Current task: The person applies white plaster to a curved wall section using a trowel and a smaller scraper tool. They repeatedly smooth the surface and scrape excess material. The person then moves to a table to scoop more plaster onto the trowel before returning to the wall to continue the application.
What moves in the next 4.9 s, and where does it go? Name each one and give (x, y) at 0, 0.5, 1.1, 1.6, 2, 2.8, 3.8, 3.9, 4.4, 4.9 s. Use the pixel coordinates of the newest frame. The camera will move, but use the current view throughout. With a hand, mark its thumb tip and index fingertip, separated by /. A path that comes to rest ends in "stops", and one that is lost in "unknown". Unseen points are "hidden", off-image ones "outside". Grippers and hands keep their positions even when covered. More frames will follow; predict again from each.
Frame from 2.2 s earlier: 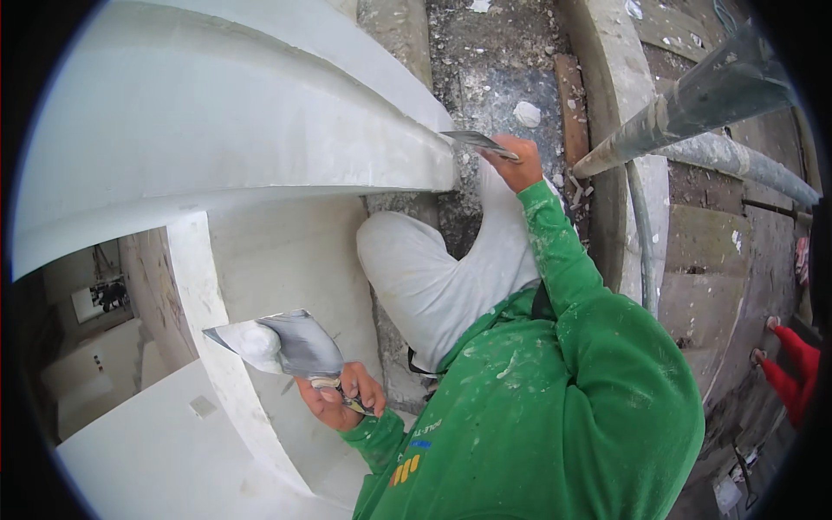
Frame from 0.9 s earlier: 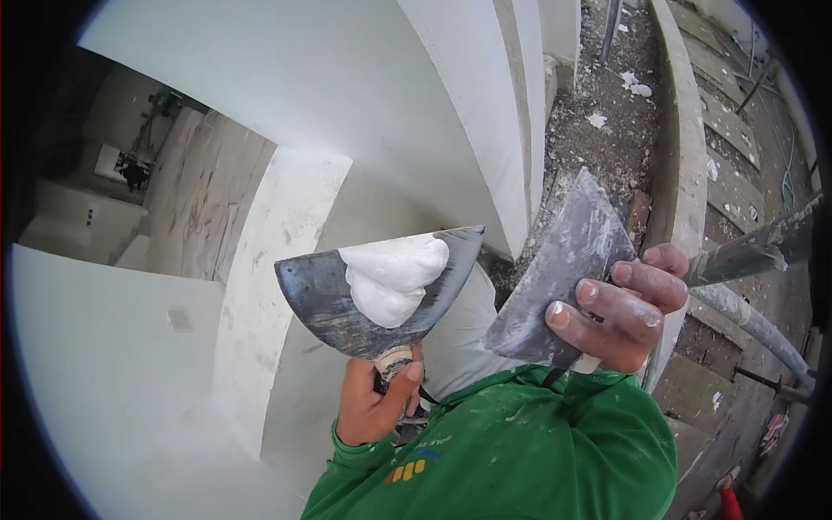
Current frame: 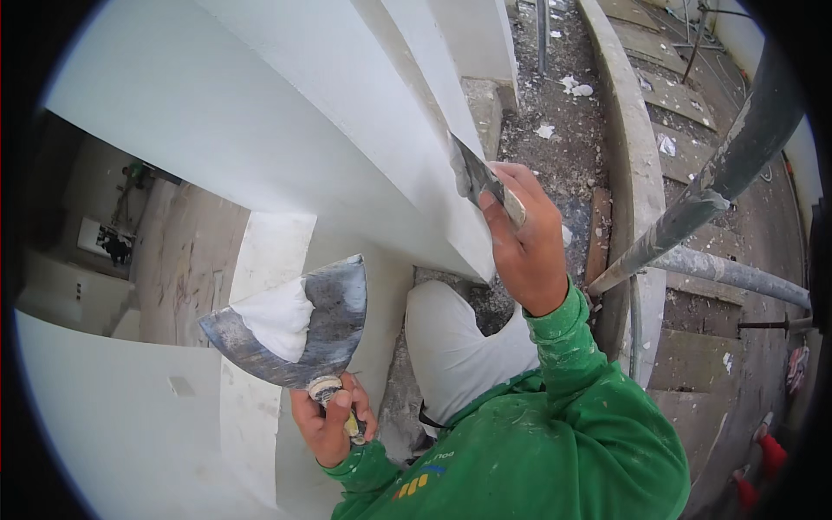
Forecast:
wide rounded putty knife with yellow-black handle: (299, 331) (284, 326) (297, 320) (301, 322) (393, 345) (219, 343) (275, 322) (280, 320) (444, 343) (337, 334)
small flat metal scraper: (481, 179) (497, 199) (403, 208) (373, 175) (463, 372) (432, 211) (455, 219) (469, 238) (497, 360) outside
left hand: (338, 393)/(316, 363) (322, 379)/(307, 358) (333, 374)/(315, 344) (334, 378)/(319, 343) (367, 401)/(393, 364) (278, 398)/(257, 364) (305, 380)/(294, 355) (308, 378)/(300, 352) (424, 399)/(458, 358) (341, 394)/(339, 342)
right hand: (491, 201)/(486, 165) (496, 227)/(493, 179) (419, 254)/(408, 187) (402, 226)/(373, 146) (492, 406)/(468, 375) (479, 247)/(446, 225) (460, 235)/(447, 224) (474, 254)/(463, 242) (532, 384)/(492, 360) outside

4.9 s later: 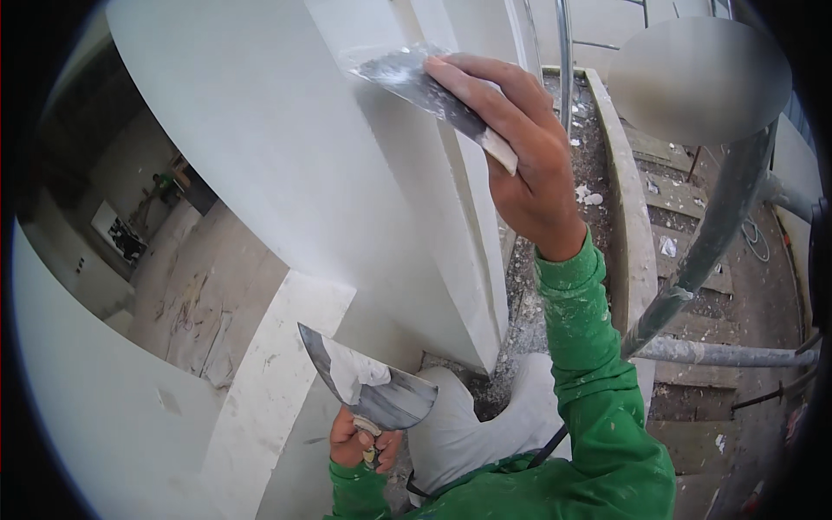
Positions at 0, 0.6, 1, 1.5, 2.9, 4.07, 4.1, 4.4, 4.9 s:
wide rounded putty knife with yellow-black handle: (367, 387) (366, 383) (364, 377) (370, 386) (411, 406) (309, 362) (313, 361) (309, 369) (322, 382)
small flat metal scraper: (426, 94) (494, 320) (406, 72) (475, 304) (525, 344) (536, 168) (524, 130) (408, 46) (469, 260)
left hand: (361, 437)/(365, 395) (363, 428)/(366, 396) (364, 424)/(366, 397) (365, 429)/(370, 411) (404, 445)/(412, 408) (336, 419)/(316, 379) (340, 420)/(321, 379) (336, 424)/(320, 390) (338, 430)/(330, 412)
right hand: (464, 137)/(441, 84) (495, 329)/(492, 309) (444, 101)/(419, 55) (468, 320)/(467, 298) (520, 352)/(517, 334) (522, 222)/(518, 192) (514, 169)/(506, 130) (451, 80)/(406, 28) (472, 280)/(459, 258)

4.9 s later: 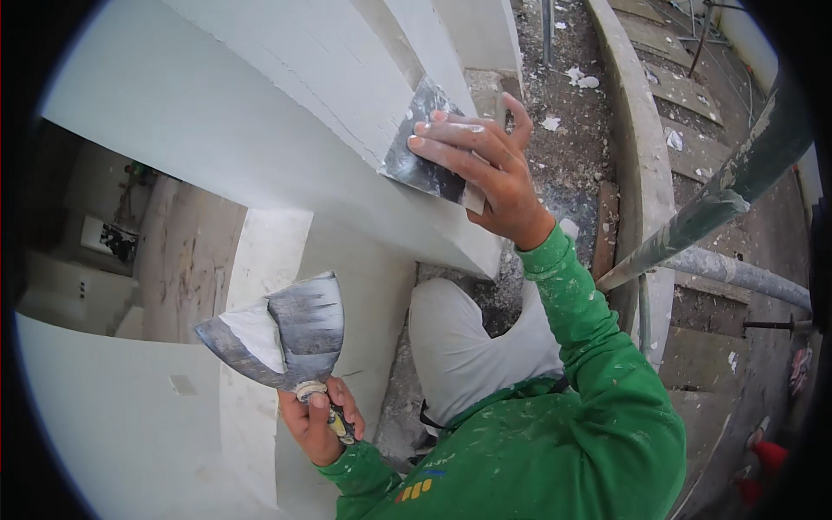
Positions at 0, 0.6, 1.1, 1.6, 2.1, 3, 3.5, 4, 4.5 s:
wide rounded putty knife with yellow-black handle: (286, 338) (304, 315) (302, 329) (348, 342) (375, 360) (311, 352) (338, 318) (321, 337) (331, 332)
small flat metal scraper: (433, 149) (483, 78) (303, 58) (489, 242) (498, 298) (449, 202) (439, 21) (269, 28) (485, 248)
left hand: (313, 393)/(304, 369) (331, 374)/(319, 340) (332, 382)/(323, 357) (355, 395)/(356, 347) (357, 408)/(384, 371) (317, 398)/(317, 360) (335, 374)/(336, 326) (328, 385)/(322, 380) (336, 383)/(333, 340)
right hand: (444, 176)/(415, 148) (494, 119)/(467, 71) (377, 70)/(299, 31) (504, 259)/(490, 231) (499, 326)/(484, 308) (454, 223)/(438, 200) (468, 66)/(432, 4) (334, 45)/(264, 1) (491, 263)/(483, 243)

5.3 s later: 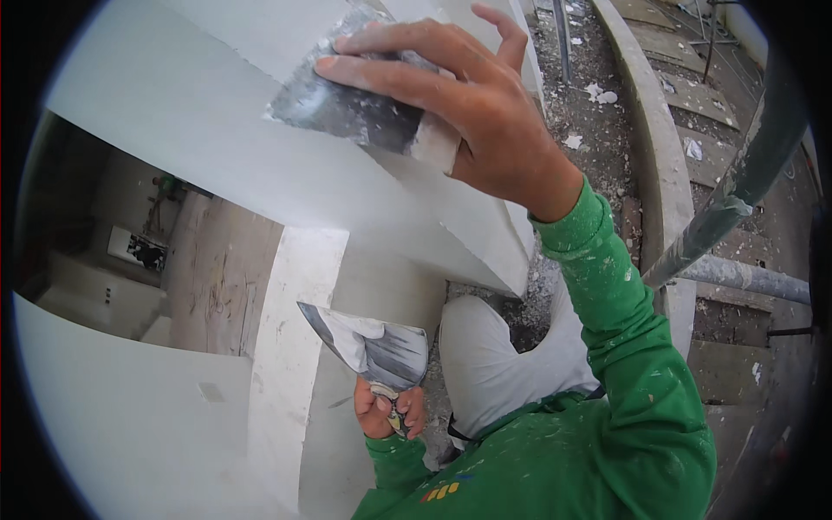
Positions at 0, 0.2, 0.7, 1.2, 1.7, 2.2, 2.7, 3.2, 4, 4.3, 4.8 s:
wide rounded putty knife with yellow-black handle: (372, 351) (376, 355) (459, 355) (352, 364) (424, 381) (429, 374) (317, 358) (443, 357) (346, 363) (354, 351) (257, 361)
small flat metal scraper: (358, 97) (474, 230) (572, 263) (497, 346) (455, 374) (439, 375) (432, 336) (456, 367) (465, 294) (411, 319) (510, 248)
left hand: (374, 397)/(369, 354) (378, 401)/(373, 355) (441, 400)/(460, 360) (384, 399)/(366, 365) (403, 393)/(412, 379) (408, 410)/(429, 424) (367, 400)/(357, 373) (454, 406)/(443, 412) (373, 419)/(368, 390) (398, 408)/(400, 396) (291, 411)/(284, 393)
right hand: (404, 122)/(338, 88) (479, 246)/(457, 227) (559, 290)/(562, 257) (511, 359)/(488, 327) (464, 347)/(444, 331) (464, 394)/(426, 370) (451, 362)/(442, 365) (485, 378)/(484, 359) (464, 332)/(459, 290) (438, 359)/(405, 361) (530, 266)/(516, 236)

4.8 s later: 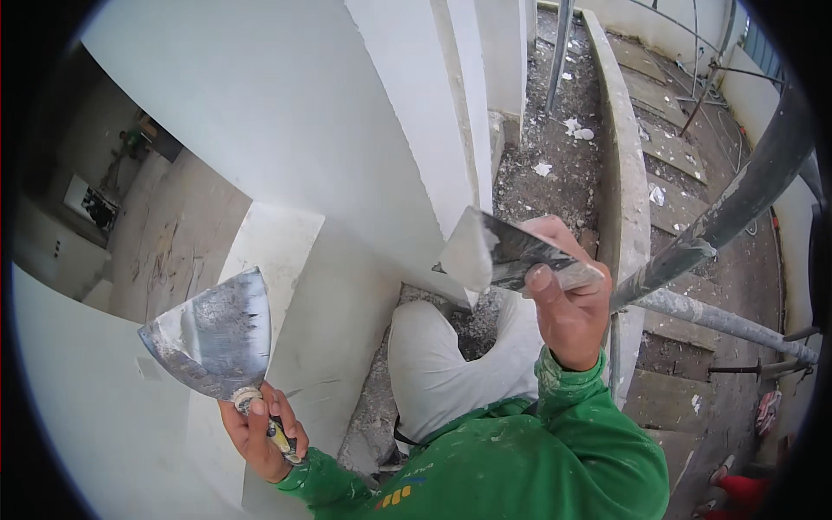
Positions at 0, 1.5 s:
wide rounded putty knife with yellow-black handle: (218, 341) (196, 313)
small flat metal scraper: (514, 256) (485, 305)
left hand: (251, 399)/(243, 379) (217, 347)/(230, 351)
right hand: (528, 275)/(521, 246) (488, 300)/(488, 300)

